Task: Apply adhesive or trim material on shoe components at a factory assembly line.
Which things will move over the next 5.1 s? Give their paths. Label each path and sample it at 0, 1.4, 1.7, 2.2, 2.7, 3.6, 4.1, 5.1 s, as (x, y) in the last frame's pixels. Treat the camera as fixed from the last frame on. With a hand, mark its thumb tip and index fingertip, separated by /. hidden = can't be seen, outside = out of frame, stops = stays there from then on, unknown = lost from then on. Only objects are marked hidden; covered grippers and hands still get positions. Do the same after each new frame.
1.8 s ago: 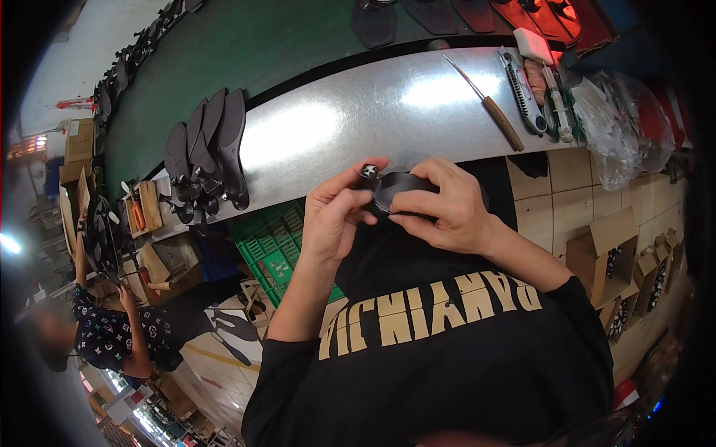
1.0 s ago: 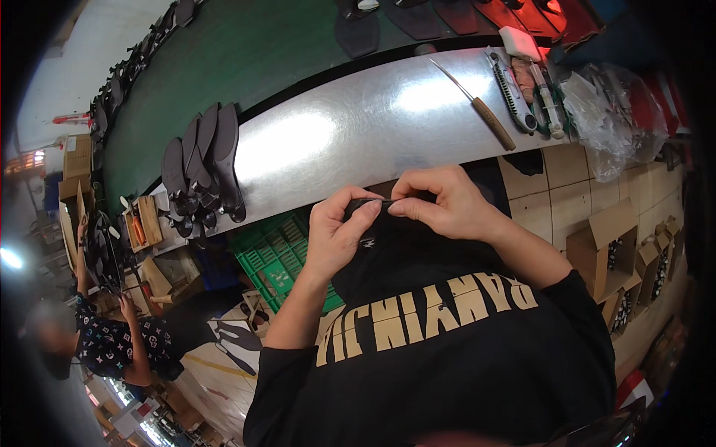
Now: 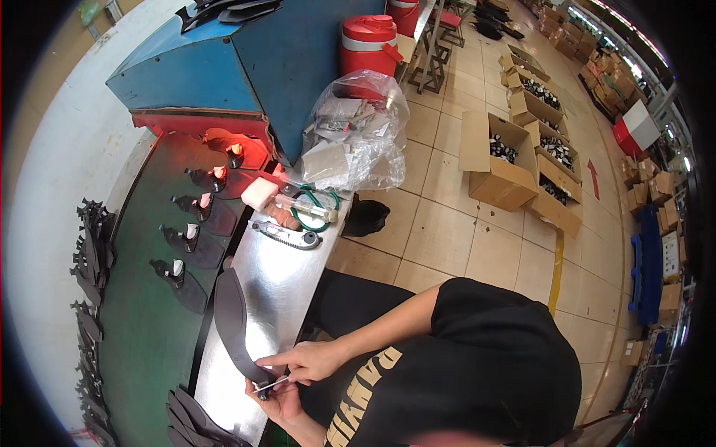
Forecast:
wooden-handled awl: (289, 377) (300, 399) (287, 378) (291, 388) (284, 365) (276, 310) (274, 282) (284, 257)
black shoe sole with heel: (234, 326) (249, 319) (227, 392) (233, 374) (248, 373) (217, 397) outside outside
black shoe sole with heel: (181, 284) (181, 284) (181, 284) (181, 284) (181, 284) (181, 284) (181, 284) (234, 339)
left hand: (243, 379)/(253, 368) (225, 418)/(248, 398) (240, 393)/(256, 390) (239, 401)/(252, 384) (242, 392)/(239, 366) (251, 400)/(227, 389) outside (211, 332)/(200, 324)
right hand: (295, 377)/(257, 363) (305, 395)/(298, 397) (289, 380)/(291, 377) (297, 392)/(283, 389) (280, 371)/(261, 361) (262, 355)/(249, 356) (265, 290)/(254, 288) (244, 293)/(239, 293)

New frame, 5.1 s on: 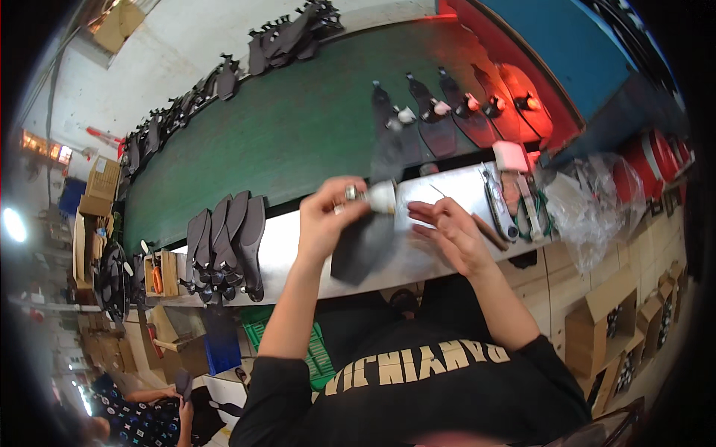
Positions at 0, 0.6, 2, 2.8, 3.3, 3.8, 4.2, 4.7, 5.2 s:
black shoe sole with heel: (367, 229) (393, 286) (390, 307) (401, 303) (395, 304) (391, 301) (390, 310) (399, 310) (397, 321)
left hand: (365, 209)/(361, 191) (352, 294)/(348, 270) (353, 312)/(352, 289) (359, 305)/(366, 278) (360, 305)/(363, 278) (354, 302)/(359, 276) (351, 297)/(366, 282) (369, 304)/(377, 296) (362, 304)/(371, 301)
right hand: (441, 221)/(431, 213) (402, 311)/(398, 268) (389, 319)/(377, 295) (392, 308)/(385, 292) (390, 322)/(383, 307) (387, 319)/(383, 309) (388, 314)/(381, 294) (391, 312)/(391, 296) (382, 312)/(381, 306)

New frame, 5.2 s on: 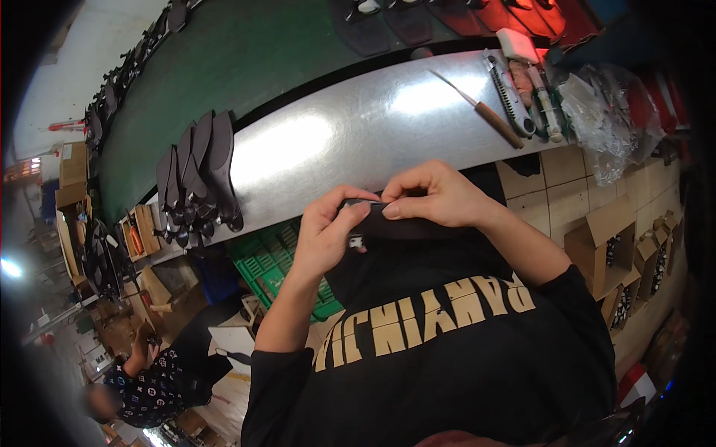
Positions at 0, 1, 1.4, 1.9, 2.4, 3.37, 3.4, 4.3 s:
wooden-handled awl: (479, 107) (392, 205) (386, 223) (379, 212) (380, 214) hidden hidden (471, 104)
black shoe sole with heel: (408, 226) (375, 135) (376, 141) (391, 161) (282, 145) (157, 186) stops
left hand: (364, 205)/(374, 202) (333, 173)/(351, 172) (298, 186)/(337, 181) (268, 216)/(332, 200) (308, 182)/(328, 191) (174, 156)/(161, 152) (196, 132)/(183, 123) (313, 31)/(301, 23)
right hand: (390, 214)/(388, 207) (390, 209)/(372, 176) (383, 224)/(369, 195) (384, 218)/(377, 210) (378, 220)/(381, 218) (471, 115)/(464, 103) (469, 113)/(462, 101) (434, 133)/(428, 105)

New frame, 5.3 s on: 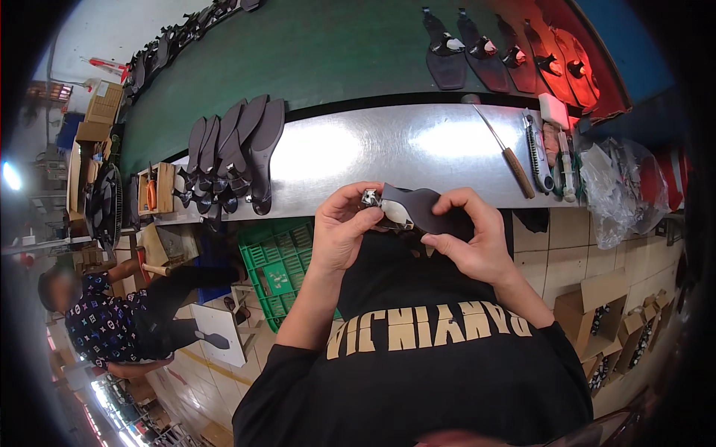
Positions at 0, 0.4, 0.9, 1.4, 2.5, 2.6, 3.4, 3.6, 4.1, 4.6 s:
black shoe sole with heel: (416, 210) (421, 218) (423, 220) (428, 225) (430, 225) (431, 226) (427, 230) (427, 229) (424, 235) (426, 247)
left hand: (378, 212)/(376, 186) (380, 217)/(377, 189) (383, 220)/(382, 191) (388, 228)/(390, 198) (383, 231)/(396, 195) (382, 228)/(397, 194) (387, 224)/(398, 195) (386, 223)/(396, 194) (381, 213)/(397, 198) (396, 230)/(406, 223)
right hand: (430, 240)/(441, 210) (433, 241)/(429, 202) (432, 243)/(428, 203) (434, 239)/(426, 203) (420, 239)/(416, 208) (424, 233)/(420, 209) (415, 251)/(418, 235) (415, 247)/(418, 234) (423, 235)/(430, 226) (420, 238)/(432, 235)

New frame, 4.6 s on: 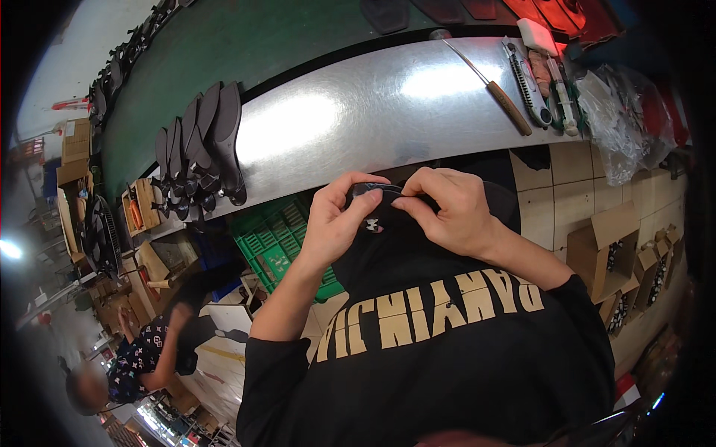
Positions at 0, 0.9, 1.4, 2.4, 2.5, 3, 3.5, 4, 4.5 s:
wooden-handled awl: (491, 86) (491, 97) (398, 190) (379, 204) (377, 227) (366, 214) (422, 135) (495, 80) (495, 80)
black shoe sole with heel: (412, 210) (357, 126) (388, 106) (401, 145) (394, 125) (282, 121) (136, 156) (151, 158) (151, 158)
black shoe sole with heel: (384, 13) (384, 13) (384, 13) (384, 13) (384, 13) (384, 13) (384, 13) (384, 13) outside
left hand: (376, 194)/(386, 185) (307, 175)/(315, 159) (339, 159)/(354, 157) (263, 186)/(333, 179) (261, 179)/(324, 179) (301, 153)/(322, 162) (130, 204)/(141, 192) (261, 63)/(251, 52) (367, 10)/(356, 3)
right hand: (404, 200)/(417, 194) (477, 95)/(474, 75) (401, 192)/(380, 159) (390, 207)/(380, 201) (390, 220)/(381, 215) (375, 218)/(372, 216) (425, 142)/(422, 147) (501, 92)/(494, 73) (491, 85)/(491, 51)

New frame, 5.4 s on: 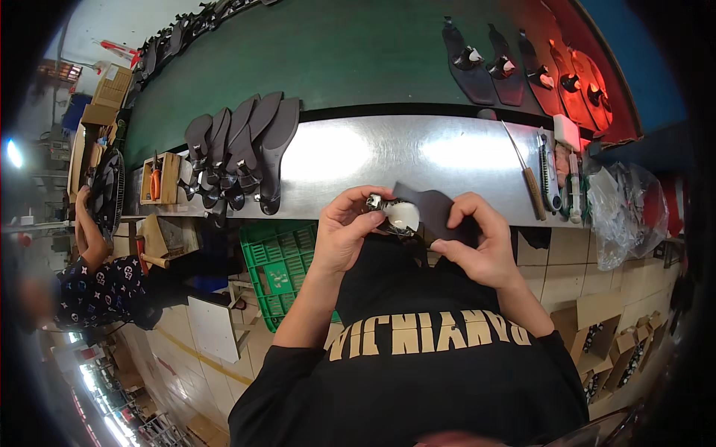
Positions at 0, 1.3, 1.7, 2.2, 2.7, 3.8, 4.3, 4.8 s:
black shoe sole with heel: (427, 212) (430, 221) (428, 225) (428, 227) (429, 229) (433, 240) (434, 245) (434, 251)
left hand: (378, 216)/(381, 194) (380, 210)/(387, 190) (385, 221)/(386, 194) (380, 219)/(382, 191) (386, 225)/(390, 197) (381, 238)/(383, 205) (388, 244)/(388, 211) (382, 254)/(388, 225)
right hand: (439, 245)/(453, 221) (442, 242)/(444, 210) (438, 246)/(438, 214) (438, 248)/(437, 215) (439, 249)/(436, 218) (442, 253)/(434, 226) (440, 255)/(431, 228) (436, 261)/(430, 235)

